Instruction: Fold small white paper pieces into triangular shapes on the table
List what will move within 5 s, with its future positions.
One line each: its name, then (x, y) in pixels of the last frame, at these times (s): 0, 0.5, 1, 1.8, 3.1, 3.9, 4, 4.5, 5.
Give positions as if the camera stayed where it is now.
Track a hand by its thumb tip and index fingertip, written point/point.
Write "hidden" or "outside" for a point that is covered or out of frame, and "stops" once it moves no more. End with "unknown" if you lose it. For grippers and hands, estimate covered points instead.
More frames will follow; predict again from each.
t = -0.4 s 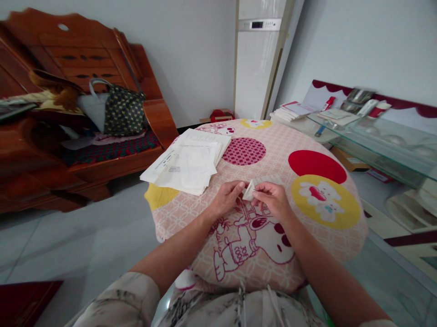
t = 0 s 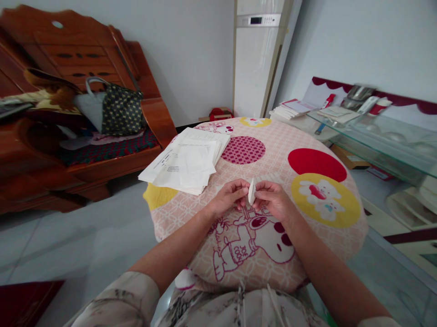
left hand: (252, 190)/(250, 191) (252, 192)/(250, 199) (253, 195)/(248, 195) (251, 190)/(246, 190) (251, 192)/(248, 195) (252, 191)/(246, 199) (252, 190)/(245, 199) (252, 187)/(250, 200) (256, 193)/(250, 199)

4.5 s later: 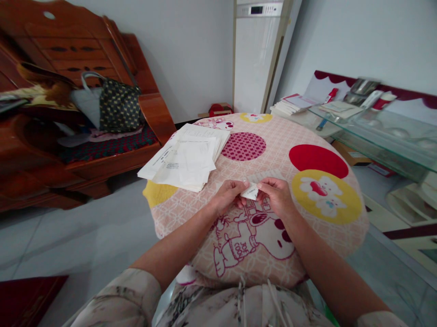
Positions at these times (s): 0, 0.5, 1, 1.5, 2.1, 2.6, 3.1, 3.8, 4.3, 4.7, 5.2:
small folded white paper: (251, 192) (249, 188) (247, 187) (247, 184) (246, 189) (245, 194) (244, 201) (246, 191) (252, 191) (255, 197) (254, 197)
left hand: (252, 184)/(250, 197) (256, 189)/(250, 196) (257, 194)/(250, 198) (247, 178)/(240, 192) (246, 182)/(238, 194) (252, 187)/(243, 195) (254, 189)/(245, 196) (247, 180)/(240, 194) (246, 185)/(245, 188) (251, 199)/(256, 202) (250, 203)/(255, 203)
right hand: (257, 185)/(258, 189) (255, 184)/(257, 189) (256, 184)/(257, 189) (253, 188)/(256, 193) (248, 192)/(250, 199) (247, 197)/(252, 206) (246, 200)/(252, 207) (248, 191)/(251, 202) (252, 197)/(253, 202) (251, 205)/(256, 211) (257, 203)/(257, 208)

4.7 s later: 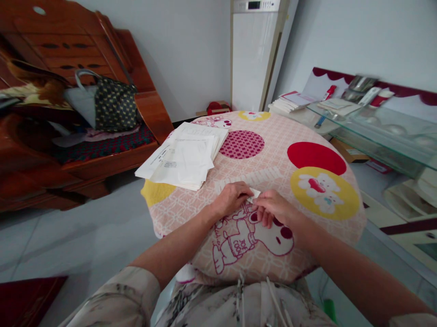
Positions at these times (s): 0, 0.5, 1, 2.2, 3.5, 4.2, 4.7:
left hand: (249, 197)/(254, 200) (248, 201)/(254, 201) (247, 197)/(249, 200) (243, 192)/(242, 196) (249, 202)/(254, 201) stops
right hand: (250, 203)/(255, 209) (256, 201)/(256, 206) (256, 196)/(257, 204) (257, 192)/(260, 196) (261, 190)/(262, 190) (260, 194)/(259, 194) (251, 194)/(249, 192)

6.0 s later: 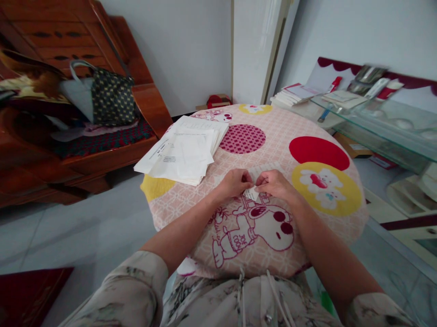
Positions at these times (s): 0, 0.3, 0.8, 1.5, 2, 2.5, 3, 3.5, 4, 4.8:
small folded white paper: (252, 193) (254, 174) (253, 177) (251, 191) stops
left hand: (250, 185)/(249, 184) (250, 177)/(250, 174) (245, 184)/(246, 182) (246, 195)/(244, 199) (248, 193)/(248, 197) (247, 187)/(245, 192) stops
right hand: (256, 190)/(258, 187) (254, 181)/(259, 186) (255, 180)/(259, 185) (254, 197)/(255, 203) (257, 194)/(259, 202) (258, 191)/(261, 196) (258, 193)/(260, 196) (258, 193)/(262, 197) (258, 192)/(261, 196) (253, 191)/(259, 193)

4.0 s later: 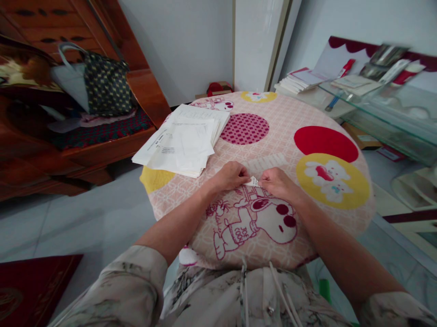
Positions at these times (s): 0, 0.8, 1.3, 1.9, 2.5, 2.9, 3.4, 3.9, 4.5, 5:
left hand: (248, 179)/(245, 183) (248, 180)/(245, 182) (248, 180)/(245, 183) (248, 183)/(247, 181) (253, 172)/(250, 183) (254, 178)/(248, 183) (256, 186)/(250, 188) (254, 187)/(250, 188) (256, 185)/(251, 190) (256, 181)/(245, 186)
right hand: (261, 184)/(263, 188) (255, 183)/(261, 186) (264, 185)/(264, 186) (256, 183)/(259, 182) (258, 178)/(259, 182) (258, 177)/(260, 180) (254, 178)/(259, 183) (254, 180)/(259, 185) (254, 180)/(258, 186) (253, 183)/(262, 189)

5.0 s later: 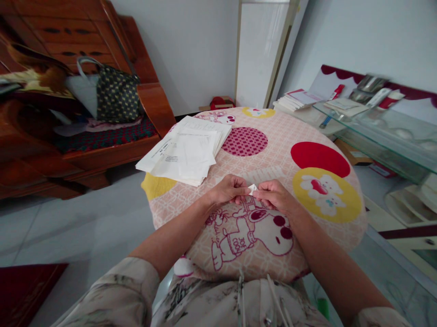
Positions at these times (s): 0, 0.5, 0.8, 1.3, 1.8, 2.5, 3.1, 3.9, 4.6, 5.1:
left hand: (255, 192)/(244, 196) (254, 182)/(247, 190) (253, 179)/(250, 183) (251, 184)/(251, 179) (248, 190)/(249, 180) (246, 193)/(249, 189) (247, 191)/(252, 189) (250, 189)/(251, 188) (242, 189)/(246, 188) (241, 187)/(243, 186)
right hand: (252, 194)/(261, 200) (253, 189)/(266, 198) (251, 189)/(262, 198) (246, 194)/(258, 199) (253, 192)/(263, 199) (257, 186)/(261, 193) (255, 191)/(253, 193) (257, 190)/(256, 194) (256, 191)/(253, 193) (249, 189)/(246, 192)

